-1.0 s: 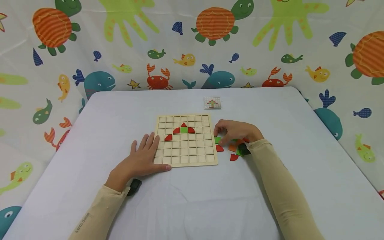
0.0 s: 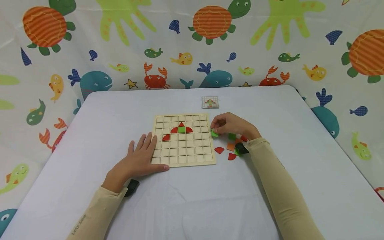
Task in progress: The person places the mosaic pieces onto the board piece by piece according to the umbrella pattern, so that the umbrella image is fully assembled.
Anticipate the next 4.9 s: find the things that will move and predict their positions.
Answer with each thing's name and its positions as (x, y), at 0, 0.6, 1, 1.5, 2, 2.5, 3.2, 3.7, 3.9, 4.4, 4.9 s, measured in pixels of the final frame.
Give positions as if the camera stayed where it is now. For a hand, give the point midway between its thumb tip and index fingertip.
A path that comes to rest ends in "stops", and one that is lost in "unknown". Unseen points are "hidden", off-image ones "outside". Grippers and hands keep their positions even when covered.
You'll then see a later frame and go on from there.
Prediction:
green square tile: (214, 134) (198, 126) (181, 126) (173, 132) (175, 135) stops
right hand: (209, 130) (195, 125) (178, 124) (170, 131) (171, 134) (170, 136) (170, 136) (174, 132) (177, 129) (199, 120) (223, 128)

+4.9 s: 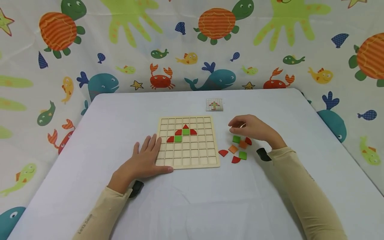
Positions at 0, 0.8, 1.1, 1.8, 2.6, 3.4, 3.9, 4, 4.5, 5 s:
orange square tile: (243, 144) (241, 142) (240, 137) (240, 133) (224, 128) (189, 133) (187, 136) stops
right hand: (226, 130) (239, 141) (238, 138) (237, 134) (220, 126) (185, 132) (184, 135) stops

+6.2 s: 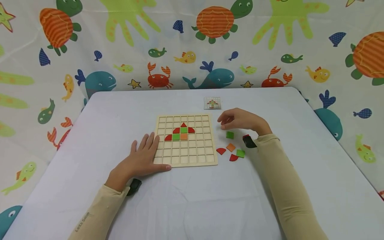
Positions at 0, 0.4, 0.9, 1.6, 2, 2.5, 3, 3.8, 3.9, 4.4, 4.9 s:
green square tile: (230, 135) (230, 135) (227, 129) (225, 124) (227, 123) (226, 123) (218, 117) (193, 130) (192, 132) stops
right hand: (217, 125) (225, 133) (223, 130) (223, 125) (223, 123) (223, 120) (216, 114) (191, 129) (190, 130) stops

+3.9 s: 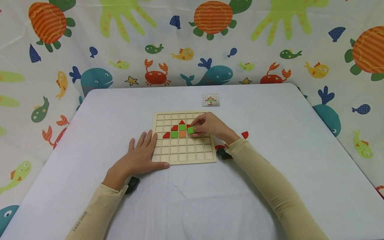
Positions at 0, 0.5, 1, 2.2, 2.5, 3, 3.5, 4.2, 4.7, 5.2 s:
red quarter-circle tile: (245, 135) (245, 135) (245, 135) (245, 135) (245, 135) (245, 135) (245, 135) (243, 132) (239, 125) (234, 117)
right hand: (189, 128) (186, 131) (187, 130) (187, 127) (194, 122) (221, 113) (239, 116) (241, 134) (236, 131) (230, 123)

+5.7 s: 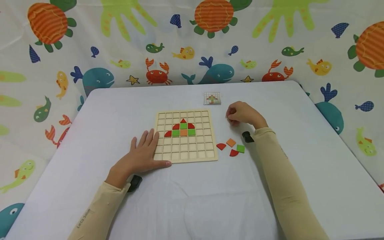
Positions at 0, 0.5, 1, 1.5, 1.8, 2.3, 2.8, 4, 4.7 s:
red quarter-circle tile: (229, 114) (218, 117) (203, 122) (201, 128) (201, 130) stops
right hand: (225, 117) (210, 111) (199, 121) (197, 127) (196, 129) (197, 131) (197, 132) (225, 124) (239, 150)

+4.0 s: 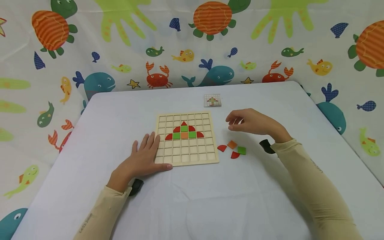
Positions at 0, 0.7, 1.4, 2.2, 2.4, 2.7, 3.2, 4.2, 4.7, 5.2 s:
green square tile: (242, 150) (241, 149) (240, 147) (215, 136) (208, 138) (195, 139) (185, 142) stops
right hand: (225, 126) (239, 152) (239, 147) (213, 134) (206, 135) (193, 137) (183, 140) (181, 142) (180, 141) (186, 139)

